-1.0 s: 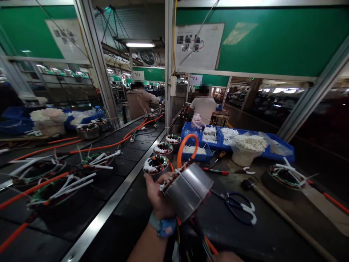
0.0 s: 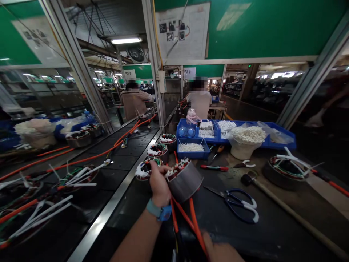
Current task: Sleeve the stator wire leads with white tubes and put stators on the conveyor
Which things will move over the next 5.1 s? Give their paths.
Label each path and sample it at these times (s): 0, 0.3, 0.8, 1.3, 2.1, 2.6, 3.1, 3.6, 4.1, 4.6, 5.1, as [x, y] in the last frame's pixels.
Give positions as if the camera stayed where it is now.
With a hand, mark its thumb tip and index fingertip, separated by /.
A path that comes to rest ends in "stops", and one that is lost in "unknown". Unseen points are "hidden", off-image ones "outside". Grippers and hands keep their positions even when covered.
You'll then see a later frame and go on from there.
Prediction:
stator with orange cable and tied leads: [181, 172] [178, 160] stops
stator with orange cable and white-sleeved leads: [285, 172] [285, 172] [286, 165] [268, 175] [218, 203] [212, 194] [211, 199] [210, 197] [216, 194] [220, 193] [220, 191]

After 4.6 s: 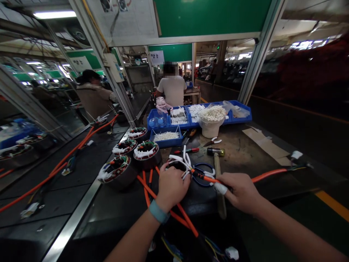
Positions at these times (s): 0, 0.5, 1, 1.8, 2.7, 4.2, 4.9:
stator with orange cable and white-sleeved leads: [177, 175] [179, 175] [184, 177] [183, 174] [185, 176] [184, 176] [182, 177]
left hand: [190, 173]/[186, 181] [195, 183]/[189, 183] [198, 181]/[195, 176] [196, 185]/[187, 168] [191, 179]/[195, 176] [196, 186]/[201, 185] [196, 196]/[192, 174]
right hand: [218, 185]/[215, 184] [219, 179]/[215, 179] [216, 176]/[217, 178] [231, 180]/[220, 174] [208, 195]/[199, 191] [202, 192]/[203, 199] [199, 174]/[195, 168]

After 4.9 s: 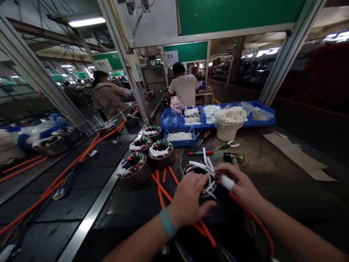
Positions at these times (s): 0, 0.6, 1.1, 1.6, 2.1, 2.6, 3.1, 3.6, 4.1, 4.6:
stator with orange cable and white-sleeved leads: [200, 180] [197, 181] [199, 179] [193, 174] [194, 176] [194, 179] [196, 179] [195, 179] [195, 177] [193, 177]
wooden-handled mallet: [238, 175] [238, 175] [238, 175] [249, 165] [258, 159] stops
left hand: [215, 203]/[210, 179] [188, 188]/[188, 183] [228, 192]/[207, 180] [203, 188]/[206, 164] [176, 185]/[189, 170] [197, 192]/[200, 178] [194, 194]/[201, 175] [199, 182]/[201, 177] [206, 201]/[197, 181] [204, 196]/[197, 181]
right hand: [218, 180]/[213, 173] outside/[265, 257] [266, 160]/[264, 154] [240, 165]/[229, 151] [226, 187]/[212, 172] [211, 188]/[202, 181] [211, 202]/[199, 196] [205, 179]/[200, 177] [206, 184]/[200, 184] [202, 191]/[199, 190]

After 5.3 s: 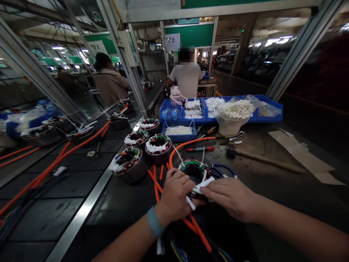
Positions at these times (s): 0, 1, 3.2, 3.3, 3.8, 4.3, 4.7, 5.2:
white sleeve tube: hidden hidden hidden [208, 116] [220, 183] [203, 199] [198, 194] hidden
left hand: [203, 199]/[192, 193] [194, 211]/[199, 183] [188, 179]/[191, 188] [193, 183]/[193, 188] [205, 202]/[198, 183] [201, 199]/[198, 185] [199, 199]/[198, 180] [201, 198]/[198, 193]
right hand: [214, 200]/[200, 192] [209, 187]/[197, 187] [204, 115]/[206, 114] [207, 116]/[208, 113] [228, 188]/[222, 185] [217, 211]/[201, 203] [212, 201]/[196, 195] [212, 186]/[208, 189]

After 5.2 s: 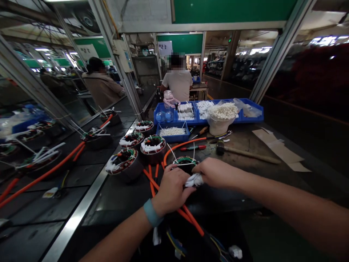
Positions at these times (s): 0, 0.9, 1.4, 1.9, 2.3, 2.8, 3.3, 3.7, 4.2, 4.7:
left hand: [193, 189]/[190, 185] [186, 184]/[195, 173] [192, 195]/[198, 178] [192, 187]/[196, 183] [194, 186]/[196, 182] [194, 188]/[196, 183] [193, 191]/[197, 179] [193, 188]/[189, 188] [194, 184]/[194, 180] [192, 181]/[197, 172]
right hand: [202, 177]/[199, 181] [199, 179]/[196, 182] [210, 175]/[204, 177] [206, 164]/[205, 170] [205, 170]/[198, 175] [205, 176]/[200, 179] [198, 173]/[197, 176] [204, 184]/[194, 179] [198, 182]/[199, 185] [224, 128]/[220, 125]

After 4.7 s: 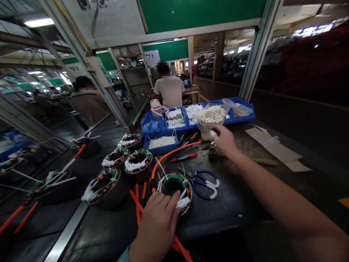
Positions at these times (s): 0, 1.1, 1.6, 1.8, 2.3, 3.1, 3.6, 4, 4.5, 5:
white cable tie: hidden [201, 243] [182, 213] [185, 207] [188, 208] [188, 205] [187, 203] [182, 199] hidden hidden
left hand: [177, 206]/[183, 193] [179, 207]/[183, 194] [177, 206]/[177, 181] [178, 208]/[187, 202] [178, 211]/[190, 205] [178, 211]/[190, 204] [178, 212]/[191, 206] [178, 209]/[185, 194] [180, 210]/[180, 205] [184, 213]/[176, 211]
right hand: [212, 135]/[207, 131] outside [197, 230]/[187, 229] [185, 219]/[189, 211] [188, 221]/[195, 211] [184, 220]/[194, 208] [184, 214]/[193, 207] [185, 223]/[192, 225] [182, 196]/[181, 197] [178, 194]/[181, 196]

